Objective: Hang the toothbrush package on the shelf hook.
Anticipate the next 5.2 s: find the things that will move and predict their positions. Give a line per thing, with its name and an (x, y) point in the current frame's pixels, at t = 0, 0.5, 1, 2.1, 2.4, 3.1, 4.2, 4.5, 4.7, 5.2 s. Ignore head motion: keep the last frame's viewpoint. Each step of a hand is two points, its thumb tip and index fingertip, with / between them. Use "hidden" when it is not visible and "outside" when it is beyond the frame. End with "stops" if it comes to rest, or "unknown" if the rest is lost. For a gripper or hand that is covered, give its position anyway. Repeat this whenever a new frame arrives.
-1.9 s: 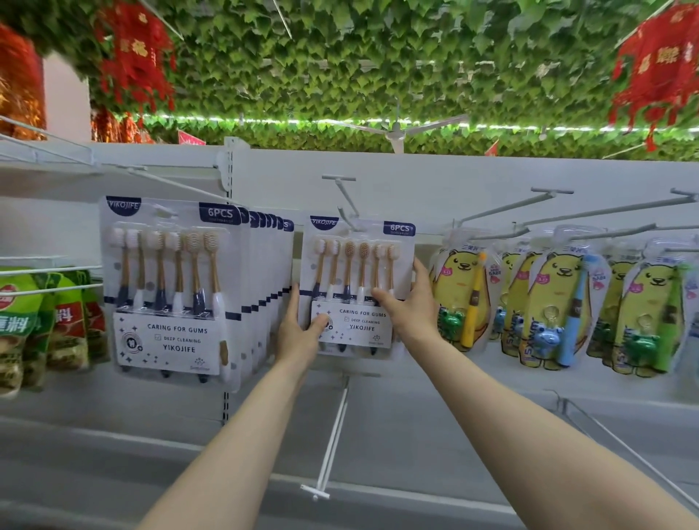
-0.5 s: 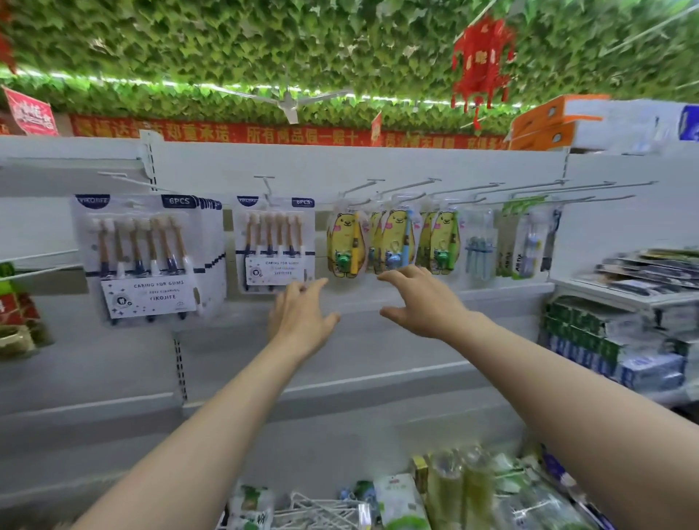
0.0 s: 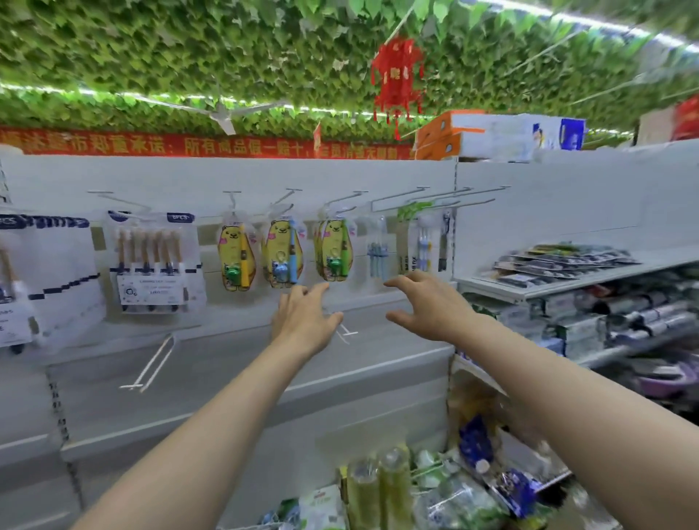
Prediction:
yellow bear pack with blue toothbrush: hidden hidden hidden (613, 243) (613, 243) (616, 242) (624, 230) (626, 226) (621, 226) (601, 230)
slim black and pink toothbrush pack: hidden hidden hidden (617, 245) (617, 245) (613, 243) (626, 228) (616, 222) (607, 220) (565, 221)
left hand: (343, 309)/(326, 280) (509, 302)/(496, 271) (587, 279)/(577, 260) (613, 238)/(593, 244) (609, 245)/(587, 252) (608, 247)/(595, 249) (612, 240)/(605, 239) (612, 241)/(607, 238) (608, 238)/(599, 237) (586, 244)/(581, 244)
right hand: (385, 312)/(385, 277) (551, 299)/(541, 272) (617, 283)/(608, 262) (622, 243)/(616, 241) (612, 248)/(604, 247) (617, 247)/(607, 241) (633, 229)/(627, 232) (626, 226)/(621, 227) (619, 226)/(612, 226) (579, 229)/(576, 229)

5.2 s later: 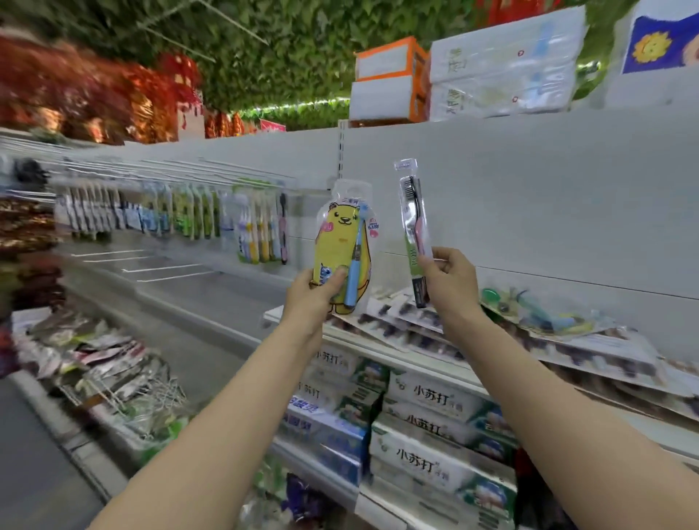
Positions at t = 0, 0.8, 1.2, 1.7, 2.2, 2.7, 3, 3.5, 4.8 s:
yellow bear pack with blue toothbrush: (344, 250) (192, 237) (204, 228) (195, 229) (151, 228) (63, 222) (37, 218) (56, 199) (73, 193)
slim black and pink toothbrush pack: (414, 232) (274, 225) (278, 226) (292, 226) (274, 211) (277, 226) stops
left hand: (345, 275)/(342, 271) (210, 262)/(209, 259) (222, 254)/(224, 250) (217, 254)/(222, 250) (187, 256)/(189, 252) (116, 251)/(120, 248) (94, 247)/(104, 246) (96, 222)/(104, 219) (125, 217)/(130, 212)
right hand: (423, 253)/(424, 251) (268, 239)/(272, 237) (267, 239)/(268, 237) (272, 240)/(275, 237) (232, 226)/(244, 226) (124, 219)/(132, 216) (99, 217)/(105, 212) (103, 194)/(108, 191) (132, 194)/(136, 192)

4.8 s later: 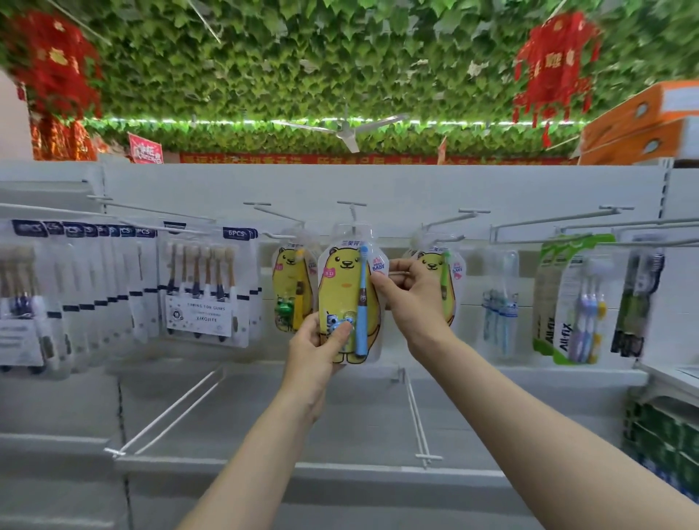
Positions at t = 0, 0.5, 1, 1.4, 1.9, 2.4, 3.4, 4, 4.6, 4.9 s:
yellow bear pack with blue toothbrush: (352, 296) (359, 294) (356, 291) (335, 285) (303, 273) stops
left hand: (350, 323)/(345, 311) (351, 317)/(345, 306) (351, 327)/(341, 320) (437, 349)/(361, 346) outside outside outside outside outside outside
right hand: (374, 272)/(381, 268) (373, 271)/(381, 270) (380, 275)/(394, 274) (532, 325)/(536, 303) outside outside outside outside outside outside

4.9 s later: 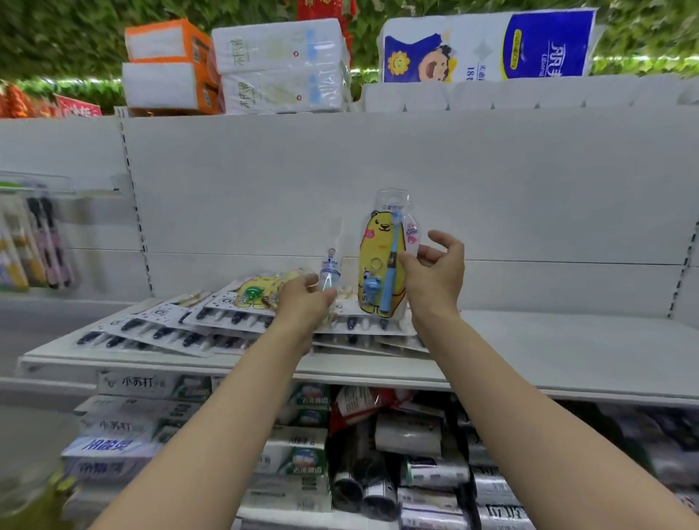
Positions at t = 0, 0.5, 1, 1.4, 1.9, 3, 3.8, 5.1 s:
yellow bear pack with blue toothbrush: (387, 257) (355, 364) (33, 447) outside outside outside outside outside
clear tube toothbrush pack: (331, 266) (252, 351) outside outside outside outside outside outside
left hand: (333, 291)/(320, 280) (275, 410)/(253, 372) outside outside outside outside outside outside
right hand: (403, 252)/(427, 236) (391, 328)/(393, 316) (120, 391)/(130, 382) outside outside outside outside outside

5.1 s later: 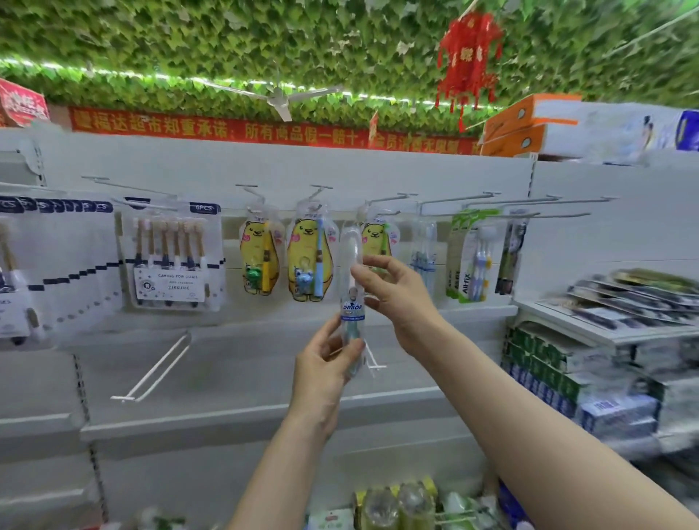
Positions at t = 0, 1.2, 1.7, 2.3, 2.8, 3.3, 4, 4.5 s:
clear tube toothbrush pack: (352, 298) (490, 269) (464, 269) (429, 259) stops
left hand: (362, 343)/(347, 313) (499, 296)/(494, 280) (471, 293)/(465, 279) (435, 284)/(423, 272) (433, 285)/(420, 274) (525, 285)/(502, 271) outside outside
right hand: (349, 269)/(356, 261) (490, 250)/(488, 243) (465, 250)/(462, 246) (433, 246)/(434, 241) (433, 246)/(433, 242) (538, 272)/(532, 252) outside outside

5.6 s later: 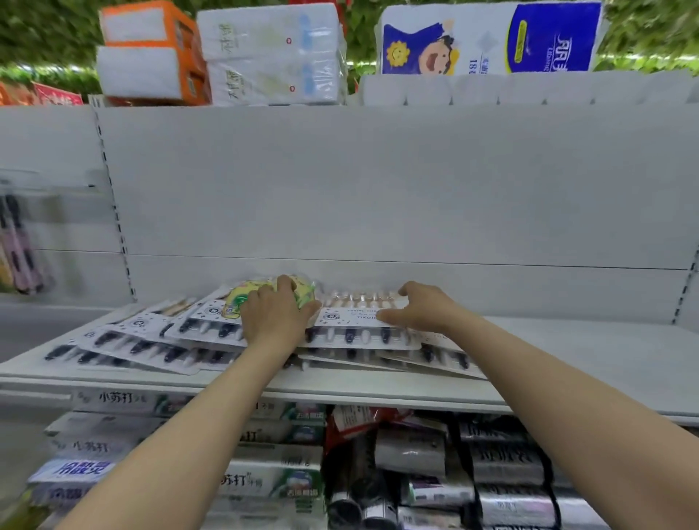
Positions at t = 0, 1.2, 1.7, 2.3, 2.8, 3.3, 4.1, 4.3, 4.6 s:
yellow bear pack with green toothbrush: (291, 290) (234, 277) outside outside outside outside outside outside outside
white six-pack of toothbrushes: (358, 318) (376, 216) outside outside outside outside outside outside outside
left hand: (317, 298)/(287, 290) (242, 302)/(220, 296) outside outside outside outside outside outside outside
right hand: (379, 312)/(402, 291) (395, 248)/(405, 233) outside/(10, 260) outside outside outside outside outside outside

